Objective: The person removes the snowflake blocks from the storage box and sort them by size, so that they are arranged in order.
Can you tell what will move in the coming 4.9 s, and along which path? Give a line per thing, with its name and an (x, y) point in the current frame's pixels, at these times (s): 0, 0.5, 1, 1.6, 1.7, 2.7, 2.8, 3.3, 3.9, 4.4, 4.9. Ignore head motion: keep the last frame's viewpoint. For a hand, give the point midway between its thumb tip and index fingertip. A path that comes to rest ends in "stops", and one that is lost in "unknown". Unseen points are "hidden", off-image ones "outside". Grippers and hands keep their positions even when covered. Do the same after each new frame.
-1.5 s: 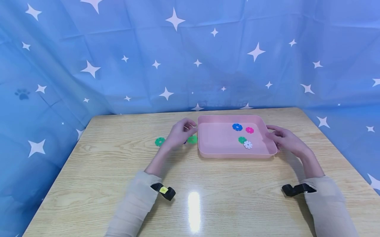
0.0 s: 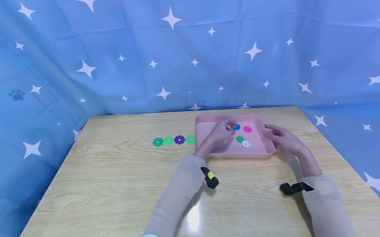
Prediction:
blue snowflake block: (235, 127) (235, 128) (232, 130) (229, 131) (228, 131) (212, 125) (208, 124) (189, 125) (166, 128) (149, 133) (144, 139)
left hand: (241, 128) (240, 128) (238, 131) (236, 128) (235, 128) (218, 120) (214, 120) (194, 121) (171, 125) (153, 130) (147, 137)

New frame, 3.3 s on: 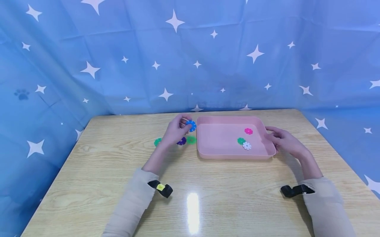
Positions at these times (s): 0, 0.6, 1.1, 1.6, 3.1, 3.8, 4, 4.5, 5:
blue snowflake block: (191, 126) (168, 129) (151, 134) (146, 140) (149, 143) stops
left hand: (196, 122) (173, 126) (155, 131) (149, 138) (153, 138) (180, 129) (190, 129) (216, 132) (241, 140)

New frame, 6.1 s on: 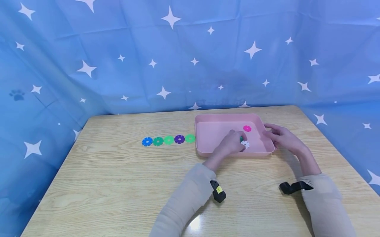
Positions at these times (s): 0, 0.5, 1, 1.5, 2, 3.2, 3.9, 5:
white snowflake block: (245, 144) (244, 142) (242, 137) (228, 132) (209, 127) (162, 126) (138, 134) (137, 141)
left hand: (250, 145) (249, 140) (248, 135) (233, 131) (213, 124) (166, 124) (141, 132) (140, 140)

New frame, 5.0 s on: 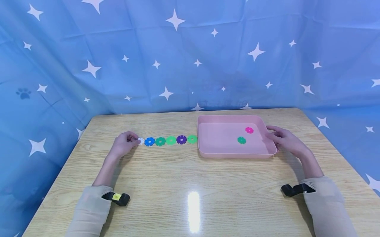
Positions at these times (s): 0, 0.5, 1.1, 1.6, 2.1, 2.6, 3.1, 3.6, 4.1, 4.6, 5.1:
left hand: (143, 140) (143, 138) (151, 129) (174, 126) (200, 128) (226, 136) (245, 139) (249, 138) (247, 143) (245, 142) (245, 135)

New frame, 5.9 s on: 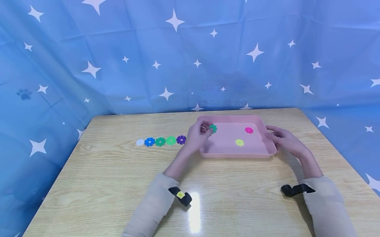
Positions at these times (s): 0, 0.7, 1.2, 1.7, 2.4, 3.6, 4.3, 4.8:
small dark green snowflake block: (213, 129) (186, 128) (163, 129) (142, 134) (131, 140) (132, 142) hidden hidden
left hand: (217, 127) (190, 126) (167, 128) (146, 132) (134, 138) (134, 136) (150, 132) (165, 128)

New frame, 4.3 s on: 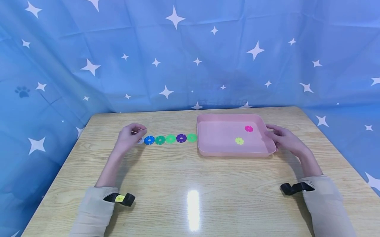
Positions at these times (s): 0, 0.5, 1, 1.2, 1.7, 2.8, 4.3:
left hand: (150, 130) (165, 127) (191, 128) (201, 129) (226, 136) (247, 137) (245, 135)

